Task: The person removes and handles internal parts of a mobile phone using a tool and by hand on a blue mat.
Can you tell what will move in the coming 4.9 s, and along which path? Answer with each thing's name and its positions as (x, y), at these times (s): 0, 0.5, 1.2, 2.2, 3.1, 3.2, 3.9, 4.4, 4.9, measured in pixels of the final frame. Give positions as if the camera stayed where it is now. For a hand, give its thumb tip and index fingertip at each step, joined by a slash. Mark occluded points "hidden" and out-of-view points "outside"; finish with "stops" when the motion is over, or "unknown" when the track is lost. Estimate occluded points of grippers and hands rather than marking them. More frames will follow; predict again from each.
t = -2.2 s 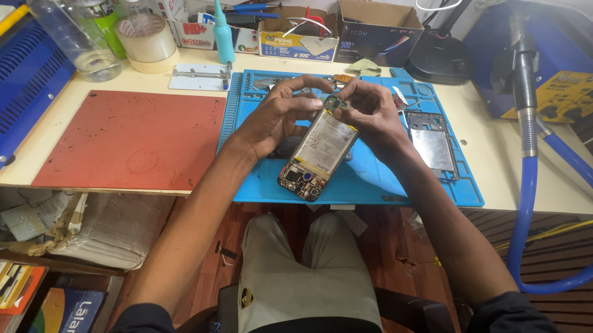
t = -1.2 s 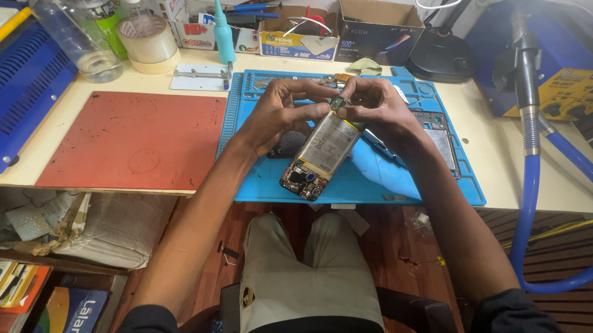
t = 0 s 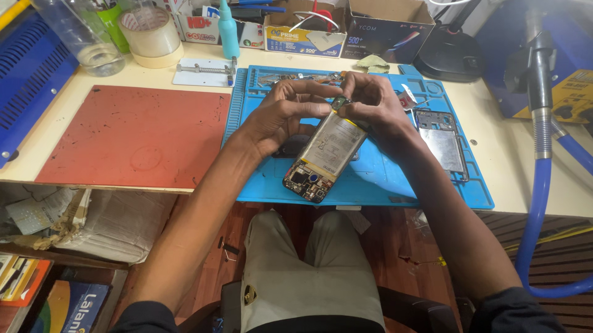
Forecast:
left hand: (325, 111)/(338, 94) (321, 126)/(339, 95) (326, 112)/(334, 93) (325, 111)/(335, 93) (326, 113)/(336, 92) (325, 113)/(335, 91) (324, 113)/(334, 93) (324, 112)/(337, 87) (323, 111)/(328, 86)
right hand: (343, 113)/(351, 105) (345, 114)/(353, 105) (346, 112)/(345, 107) (345, 113)/(338, 97) (344, 109)/(343, 103) (343, 107)/(343, 102) (340, 110)/(337, 103) (343, 104)/(335, 93) (339, 110)/(335, 87)

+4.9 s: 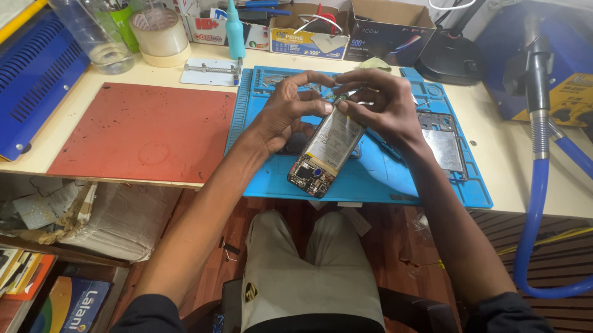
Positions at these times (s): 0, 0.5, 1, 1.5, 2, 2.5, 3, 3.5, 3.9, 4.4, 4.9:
opened smartphone with exposed battery and circuit boards: (330, 146) (335, 150) (339, 146) (333, 135) (329, 133) (326, 119) (327, 113) (319, 103) (313, 99) (314, 103) (321, 108)
left hand: (327, 109)/(332, 85) (325, 116)/(328, 100) (330, 116)/(332, 122) (330, 106)/(337, 113) (326, 104)/(330, 109) (311, 77)/(318, 94) (317, 94)/(317, 84) (309, 90)/(308, 78) (323, 101)/(327, 81) (325, 106)/(325, 79) (330, 113)/(332, 79)
right hand: (343, 108)/(340, 85) (350, 110)/(344, 106) (364, 105)/(358, 105) (364, 98)/(358, 99) (366, 109)/(355, 107) (369, 100)/(359, 100) (372, 99)/(362, 97) (362, 114)/(351, 102) (352, 122)/(344, 105) (350, 124)/(338, 115) (353, 117)/(348, 121)

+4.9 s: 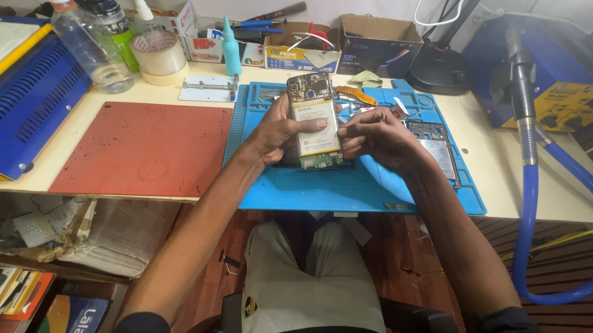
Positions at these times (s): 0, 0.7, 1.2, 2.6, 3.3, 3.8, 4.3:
opened smartphone with exposed battery and circuit boards: (315, 121) (319, 128) (321, 133) (311, 137) stops
left hand: (323, 126)/(325, 93) (326, 135)/(324, 99) (326, 142)/(327, 103) (334, 129)/(326, 98) stops
right hand: (346, 129)/(341, 133) (351, 129)/(340, 125) (354, 117)/(345, 117) (348, 113)/(344, 97) (347, 116)/(344, 108) (344, 115)/(343, 107) (340, 118)/(340, 111)

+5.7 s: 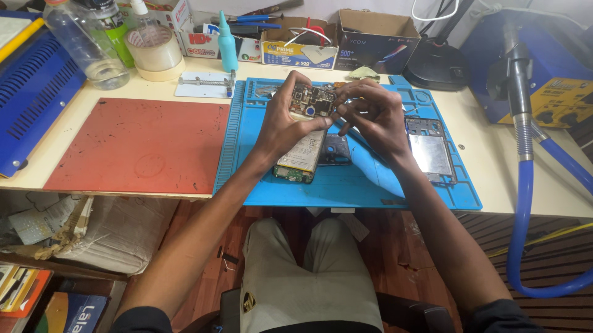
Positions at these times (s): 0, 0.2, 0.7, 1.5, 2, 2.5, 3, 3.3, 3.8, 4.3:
opened smartphone with exposed battery and circuit boards: (305, 133) (305, 133) (305, 134) (304, 134) (304, 134) (301, 129) (293, 120) (297, 123) (304, 131) (307, 133)
left hand: (329, 121)/(312, 91) (328, 122)/(311, 92) (334, 121)/(312, 90) (326, 118)/(309, 94) (333, 127)/(314, 88) (324, 120)/(304, 83) (313, 105)/(286, 76) (317, 106)/(294, 77) (325, 118)/(309, 86) (324, 132)/(312, 90)
right hand: (338, 110)/(337, 100) (338, 110)/(337, 101) (339, 111)/(337, 101) (335, 113)/(333, 103) (336, 110)/(336, 102) (336, 110)/(330, 97) (325, 150)/(317, 132) (326, 149)/(322, 147) (331, 140)/(325, 142) (336, 128)/(333, 127)

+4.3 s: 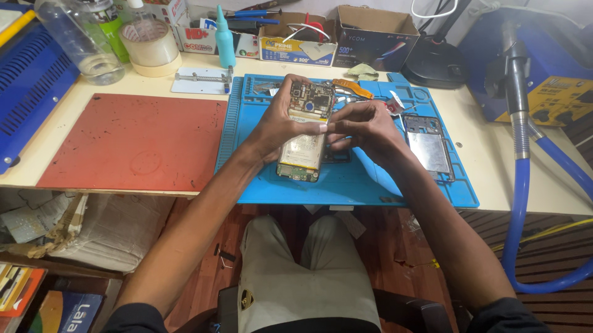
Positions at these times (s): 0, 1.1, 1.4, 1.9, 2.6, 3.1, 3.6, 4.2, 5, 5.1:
left hand: (323, 130)/(312, 88) (330, 129)/(308, 87) (333, 123)/(308, 86) stops
right hand: (335, 127)/(332, 125) (334, 120)/(332, 106) (336, 113)/(331, 104) (339, 110)/(336, 100) (336, 107)/(331, 96) (330, 106)/(328, 94) (328, 107)/(333, 82) (335, 104)/(332, 86) (334, 108)/(335, 96) (335, 107)/(337, 99)

